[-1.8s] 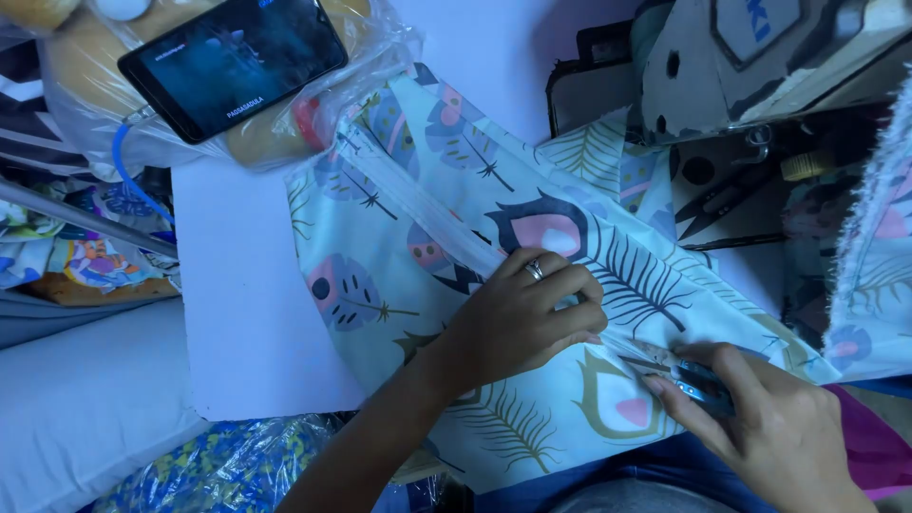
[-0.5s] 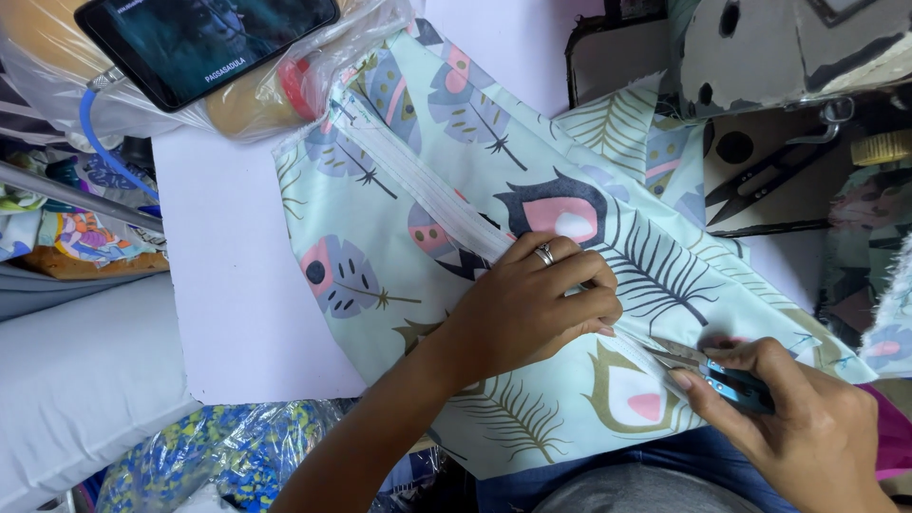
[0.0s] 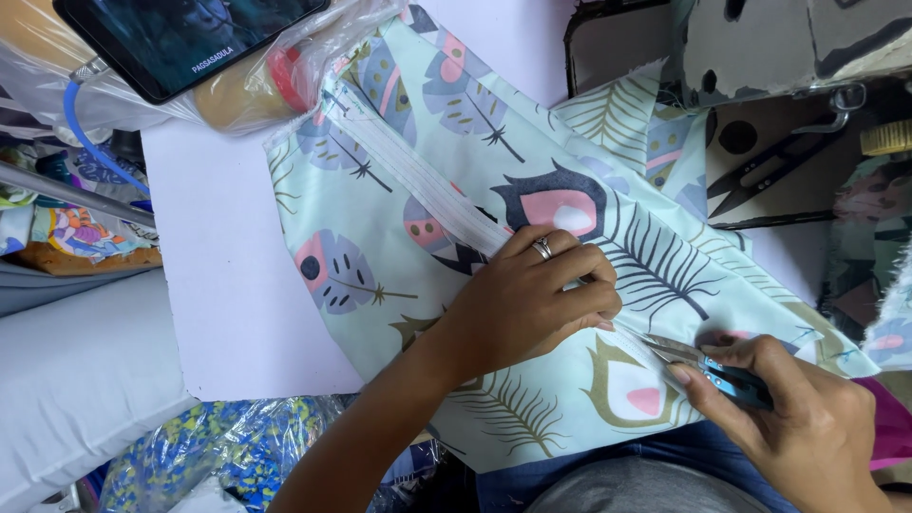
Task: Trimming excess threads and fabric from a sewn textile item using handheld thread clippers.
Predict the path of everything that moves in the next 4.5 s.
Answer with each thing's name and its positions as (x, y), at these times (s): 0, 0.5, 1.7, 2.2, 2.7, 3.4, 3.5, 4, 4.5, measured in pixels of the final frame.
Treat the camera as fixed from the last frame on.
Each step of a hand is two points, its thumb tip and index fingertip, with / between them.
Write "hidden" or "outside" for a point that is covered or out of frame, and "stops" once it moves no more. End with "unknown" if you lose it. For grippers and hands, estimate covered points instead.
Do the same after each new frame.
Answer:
blue-handled thread clippers: (705, 368) (704, 366) (696, 362) (732, 363) (717, 364) (693, 364) (693, 355) (683, 351) (682, 349)
mint feather-print fabric cover with white zipper: (533, 262) (533, 263) (539, 261) (572, 260) (711, 231) (557, 258) stops
left hand: (613, 297)/(595, 309) (613, 296)/(593, 310) (615, 305)/(596, 308) (601, 310)/(597, 267) (409, 301)/(400, 288) (568, 303)/(587, 290) (565, 281)/(580, 274) (563, 280)/(579, 274) (548, 271)/(559, 294)
right hand: (684, 376)/(732, 366) (679, 372)/(725, 362) (670, 363)/(721, 357) (701, 378)/(734, 361) (705, 69)/(695, 6) (663, 355)/(713, 360) (665, 350)/(715, 353) (657, 347)/(707, 349) (661, 340)/(704, 347)

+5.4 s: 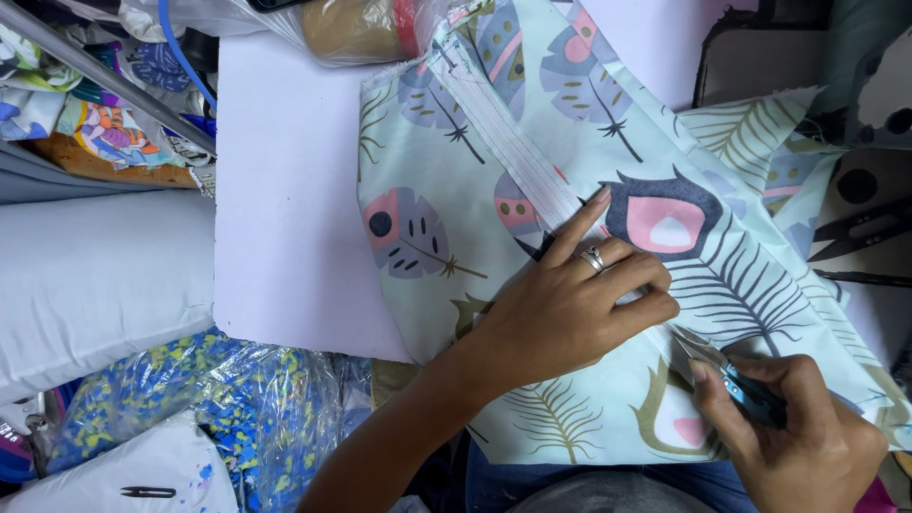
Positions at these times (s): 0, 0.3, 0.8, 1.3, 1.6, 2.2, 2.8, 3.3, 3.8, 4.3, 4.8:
blue-handled thread clippers: (728, 373) (730, 373) (717, 361) (718, 361) (715, 357) (714, 357) (708, 352) (714, 355) (722, 362) (717, 356) (712, 353)
left hand: (627, 266)/(647, 303) (632, 265)/(648, 301) (653, 273)/(645, 288) (622, 250)/(626, 291) (635, 256)/(636, 285) (627, 249)/(620, 277) (618, 244)/(619, 277) (617, 243)/(614, 277) (615, 241)/(614, 277) stops
right hand: (701, 363)/(756, 374) (708, 366)/(760, 373) (692, 350)/(745, 361) (693, 352)/(746, 362) (691, 349)/(741, 360) (687, 347)/(737, 355) (683, 346)/(735, 348) (687, 346)/(740, 353) (694, 347)/(745, 356) (691, 346)/(742, 353) (685, 342)/(737, 348)

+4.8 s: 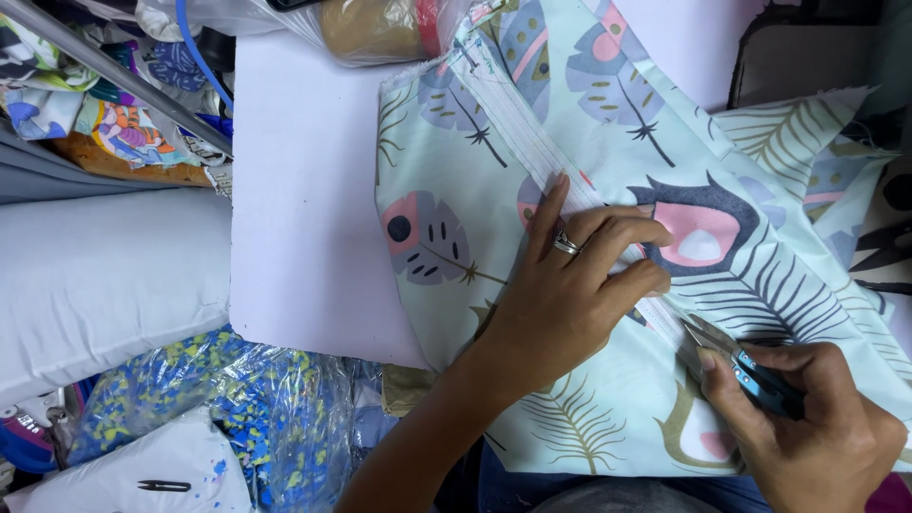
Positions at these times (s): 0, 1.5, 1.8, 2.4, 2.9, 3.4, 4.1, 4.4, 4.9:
blue-handled thread clippers: (741, 363) (746, 365) (734, 353) (732, 354) (732, 355) (725, 342) (745, 360) (799, 405) (837, 434)
mint feather-print fabric cover with white zipper: (651, 275) (650, 275) (650, 276) (654, 280) (656, 280) (658, 282) (653, 276) (657, 332) (677, 341)
left hand: (640, 251)/(646, 287) (642, 250)/(643, 286) (646, 253)/(644, 288) (651, 255)/(654, 285) (638, 238)/(637, 278) (640, 241)/(638, 287) (607, 269)/(586, 165) (632, 379)/(610, 266) (648, 340)/(683, 326)
right hand: (712, 351)/(768, 359) (717, 355)/(768, 363) (708, 342)/(764, 353) (708, 342)/(763, 356) (702, 346)/(766, 353) (700, 337)/(757, 346) (690, 351)/(775, 345) (760, 414)/(806, 372) (809, 438)/(842, 426)

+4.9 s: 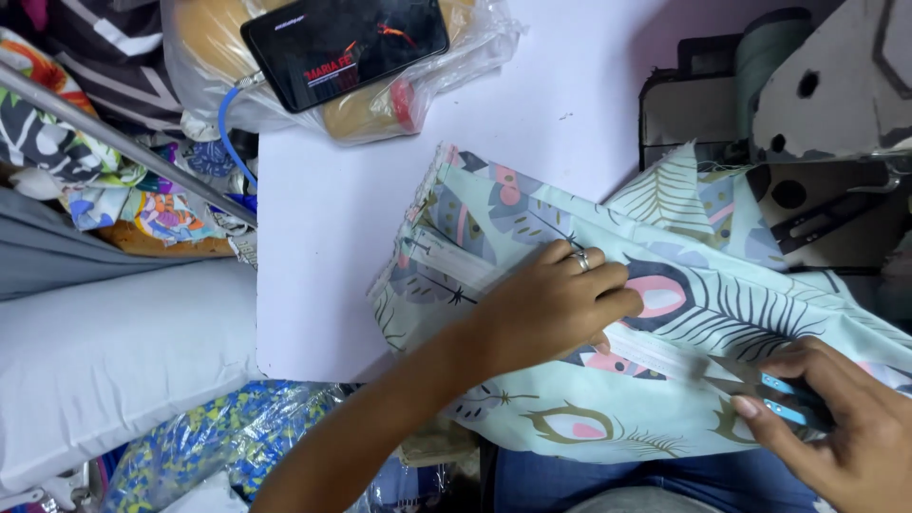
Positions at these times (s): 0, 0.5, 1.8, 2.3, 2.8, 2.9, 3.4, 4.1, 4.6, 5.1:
blue-handled thread clippers: (765, 390) (731, 393) (716, 368) (721, 375) (717, 373) (712, 369) (697, 361) (694, 360) (695, 362) (701, 367)
mint feather-print fabric cover with white zipper: (624, 328) (616, 321) (605, 299) stops
left hand: (600, 330)/(617, 309) (610, 335)/(626, 315) (602, 324)/(621, 314) (602, 323)/(621, 314) (603, 323)/(622, 313) (601, 325)/(620, 312) (602, 326)/(606, 309) (602, 321)/(599, 304) stops
right hand: (743, 397)/(770, 384) (706, 400)/(765, 411) (695, 372)/(730, 367) (701, 375)/(737, 375) (694, 379)/(740, 373) (687, 372)/(732, 368) (672, 363)/(715, 357) (667, 360)/(713, 358) (669, 362)/(713, 359) (677, 373)/(720, 366)

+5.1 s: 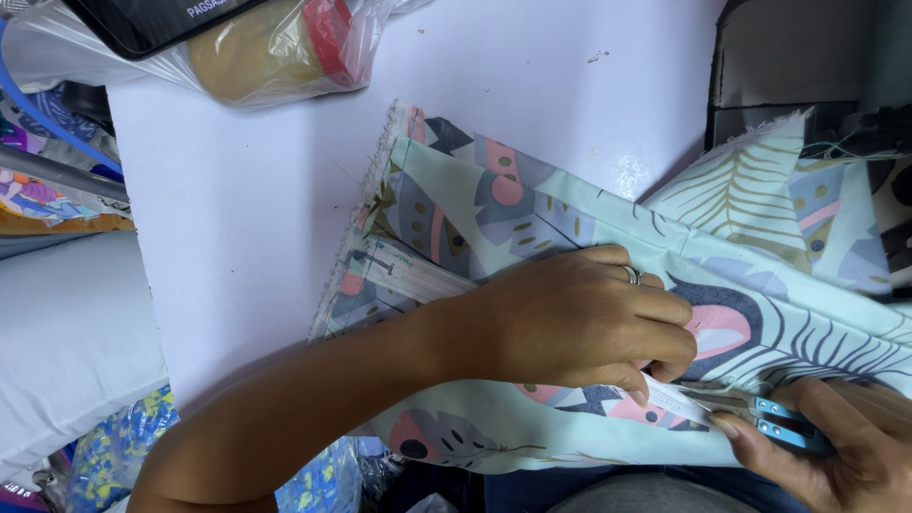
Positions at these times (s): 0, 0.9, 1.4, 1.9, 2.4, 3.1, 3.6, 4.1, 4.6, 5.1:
blue-handled thread clippers: (754, 415) (756, 410) (754, 413) (736, 409) (737, 407) (754, 406) (799, 430) (780, 300) (834, 377) (717, 429)
mint feather-print fabric cover with white zipper: (653, 352) (655, 352) (654, 351) (651, 352) (652, 353) (650, 353) (665, 368) (636, 422) (658, 418) (642, 382)
left hand: (646, 384)/(649, 371) (647, 383)/(648, 372) (644, 381)/(645, 373) (636, 379)/(672, 357) (642, 377)/(674, 354) (656, 389)/(671, 352) (626, 394)/(663, 367) (594, 433)/(573, 404) (524, 383)/(494, 360) (620, 412)/(608, 409)
right hand: (724, 423)/(778, 412) (727, 424)/(772, 415) (724, 421)/(772, 414) (703, 413)/(762, 405) (704, 407)/(752, 399) (728, 415)/(765, 411) (765, 442)/(793, 422) (778, 269)/(776, 262) (817, 400)/(831, 371) (713, 439)/(732, 388)

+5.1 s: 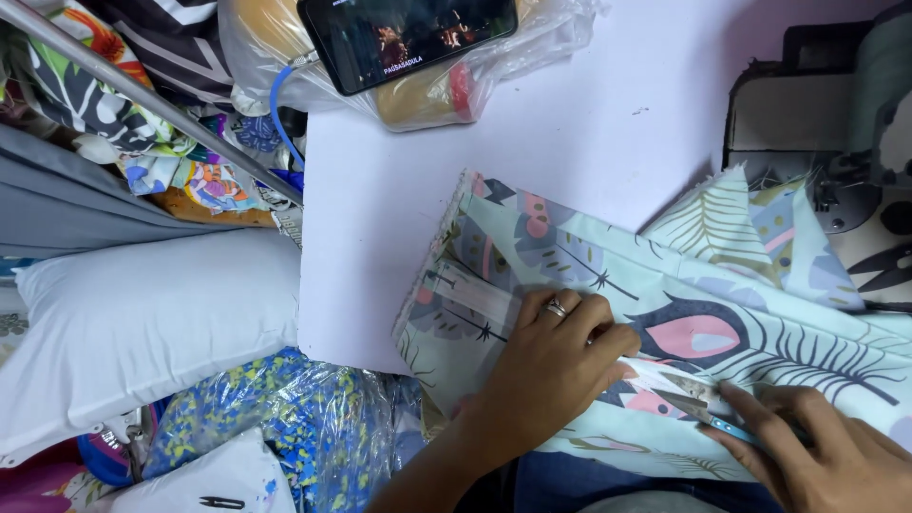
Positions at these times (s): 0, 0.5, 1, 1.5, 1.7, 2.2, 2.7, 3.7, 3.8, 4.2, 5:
blue-handled thread clippers: (715, 410) (758, 407) (708, 391) (711, 391) (717, 392) (720, 392) (715, 389) stops
left hand: (629, 373)/(614, 353) (614, 344)/(608, 368) (619, 353)/(609, 361) (621, 352)/(607, 357) (619, 351)/(607, 357) stops
right hand: (713, 421)/(729, 376) (750, 448)/(775, 387) (703, 421)/(733, 373) (700, 417)/(733, 375) (709, 416)/(738, 372) (709, 415)/(737, 374) (701, 412)/(729, 372) (695, 410)/(725, 376) stops

